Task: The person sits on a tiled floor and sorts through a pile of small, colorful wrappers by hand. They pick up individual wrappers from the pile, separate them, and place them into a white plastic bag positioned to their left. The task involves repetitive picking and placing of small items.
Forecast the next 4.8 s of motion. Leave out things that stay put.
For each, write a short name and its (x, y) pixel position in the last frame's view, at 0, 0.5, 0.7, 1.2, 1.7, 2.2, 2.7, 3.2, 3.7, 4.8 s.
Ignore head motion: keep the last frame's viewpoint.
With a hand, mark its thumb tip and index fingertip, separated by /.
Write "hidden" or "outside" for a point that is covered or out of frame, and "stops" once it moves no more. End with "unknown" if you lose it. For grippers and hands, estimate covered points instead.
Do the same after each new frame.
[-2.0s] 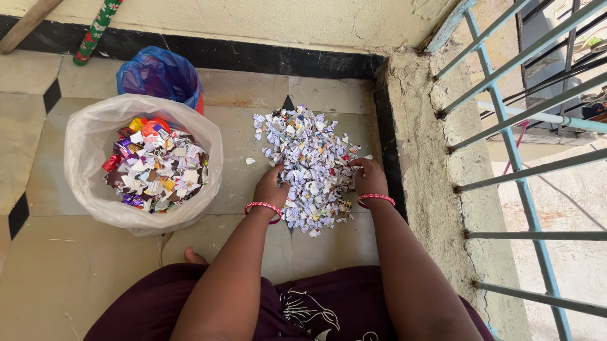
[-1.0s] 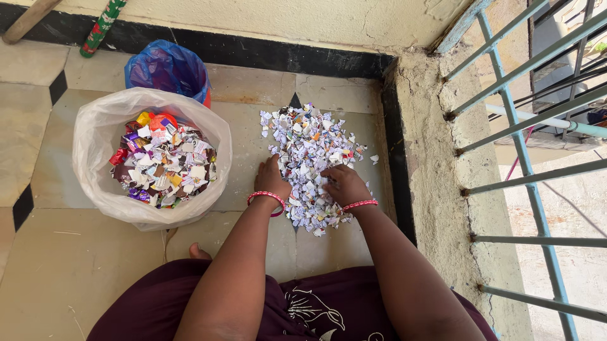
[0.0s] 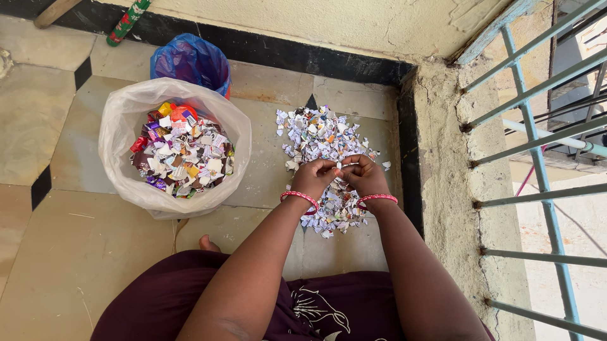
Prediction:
small white wrapper scrap: (340, 166) (337, 169) (336, 169) (336, 169) (341, 168) (306, 135) hidden hidden hidden hidden
left hand: (338, 172)/(335, 167) (327, 173)/(330, 167) (328, 169)/(328, 165) (332, 169)/(331, 168) (336, 171)/(336, 168) (327, 161)/(327, 157) (331, 166)/(333, 157) (308, 163)/(310, 155) stops
right hand: (340, 173)/(343, 165) (345, 175)/(346, 165) (345, 174)/(344, 165) (338, 174)/(336, 171) (343, 173)/(343, 171) (308, 140)/(309, 136) (335, 174)/(333, 159) (370, 181)/(379, 162) (343, 175)/(348, 155) (351, 175)/(352, 164)

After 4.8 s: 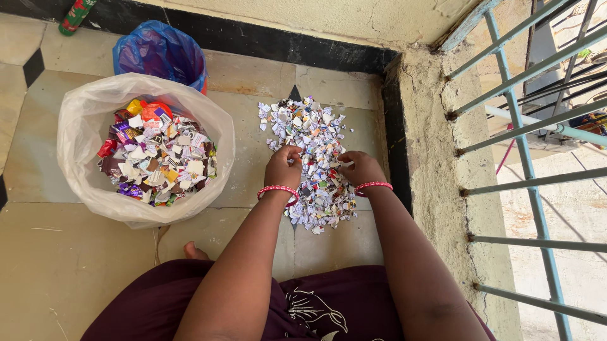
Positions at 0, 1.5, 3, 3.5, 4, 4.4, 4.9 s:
small red wrapper: hidden (321, 158) (195, 160) stops
left hand: (299, 161)/(299, 151) (311, 163)/(312, 161) (303, 158)/(303, 153) (300, 159)/(300, 155) (303, 164)/(304, 157) (304, 165)/(306, 159) (307, 166)/(309, 160)
right hand: (338, 171)/(339, 160) (324, 157)/(322, 157) (351, 188)/(356, 170) (330, 214)/(337, 177) (347, 189)/(351, 170) (355, 219)/(365, 193) (333, 181)/(330, 167)

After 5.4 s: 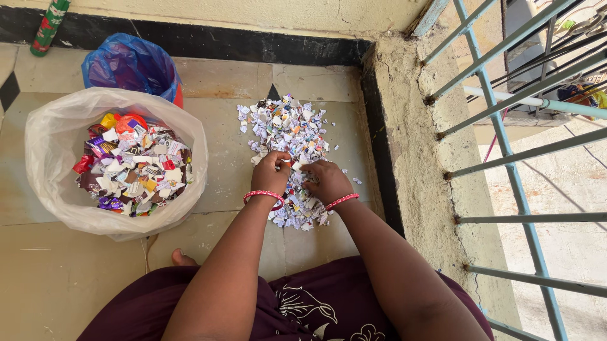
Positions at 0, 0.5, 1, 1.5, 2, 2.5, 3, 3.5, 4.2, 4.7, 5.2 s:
pile of torn paper and wrapper scraps: (291, 154) (291, 154) (291, 154) (291, 154) (291, 154) (291, 154) (301, 163) (296, 158) stops
small white wrapper scrap: hidden (307, 162) (301, 155) (308, 157) (302, 174) hidden hidden hidden hidden hidden hidden
left hand: (286, 164)/(288, 158) (304, 171)/(301, 161) (285, 166)/(280, 160) (306, 163)/(306, 153) (302, 169)/(302, 163) (126, 134)/(128, 112) (296, 185)/(290, 162) (292, 218)/(248, 173) (291, 211)/(259, 166) (288, 179)/(266, 157) (290, 168)/(279, 153)
right hand: (306, 185)/(305, 171) (312, 168)/(311, 160) (304, 159)/(308, 156) (308, 158)/(310, 166) (314, 164)/(307, 172) (329, 161)/(322, 159) (340, 183)/(347, 163) (327, 218)/(337, 153) (307, 204)/(297, 162) (323, 175)/(315, 154) (333, 192)/(338, 167)

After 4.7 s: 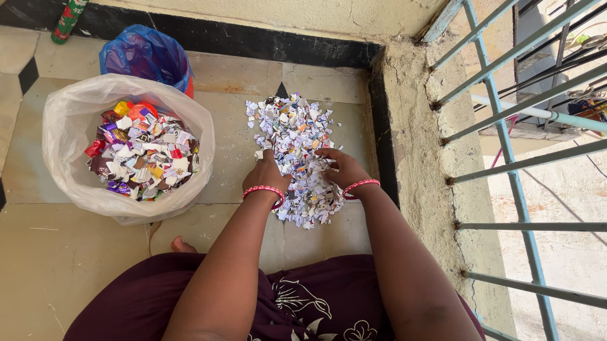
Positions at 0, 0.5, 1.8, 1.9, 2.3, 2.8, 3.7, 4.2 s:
left hand: (290, 179)/(269, 156) (292, 168)/(282, 152) (289, 158)/(291, 149) (290, 158)/(292, 149) (308, 164)/(309, 152) (312, 171)/(314, 166) (288, 148)/(292, 146) (261, 184)/(251, 169)
right hand: (324, 177)/(318, 155) (334, 194)/(340, 169) (333, 152)/(325, 147) (332, 154)/(323, 150) (325, 162)/(315, 145) (335, 134)/(308, 144) (329, 176)/(319, 172) (323, 213)/(311, 214)

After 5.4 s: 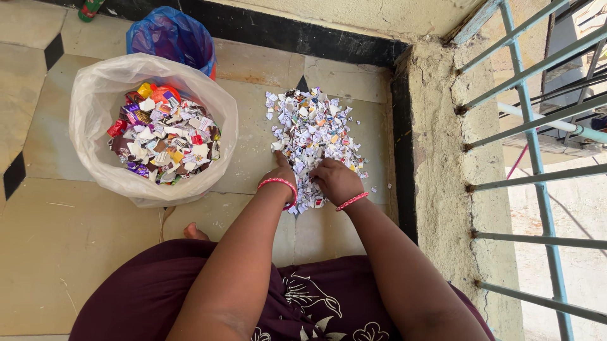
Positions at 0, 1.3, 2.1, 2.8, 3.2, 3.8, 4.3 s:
white and orange wrapper scrap: hidden (333, 153) (330, 153) (234, 89) hidden hidden hidden
left hand: (286, 191)/(273, 150) (310, 154)/(313, 147) (324, 155)/(324, 154) (235, 93)/(228, 90) (234, 109)/(173, 107) (315, 146)/(313, 131) (314, 151)/(309, 137)
right hand: (318, 182)/(312, 175) (336, 155)/(331, 152) (330, 160)/(328, 151) (331, 156)/(328, 150) (329, 158)/(326, 150) (329, 189)/(325, 168) (342, 157)/(339, 136)

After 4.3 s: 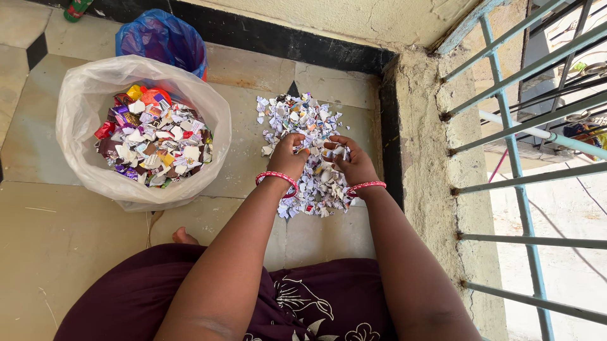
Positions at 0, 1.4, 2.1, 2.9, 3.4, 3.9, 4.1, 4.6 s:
small purple wrapper: hidden hidden hidden (323, 157) (320, 154) (300, 143) (300, 145) (298, 148)
left hand: (307, 151)/(302, 138) (312, 158)/(314, 149) (313, 160)/(315, 152) (318, 163)/(320, 150) (316, 158)/(317, 150) (304, 147)/(302, 137) (303, 149)/(302, 141) (306, 151)/(304, 146)
right hand: (335, 157)/(332, 136) (329, 177)/(324, 165) (332, 177)/(321, 168) (325, 159)/(330, 145) (324, 154)/(321, 148) (326, 194)/(320, 169) (330, 178)/(329, 169) (332, 170)/(331, 166)

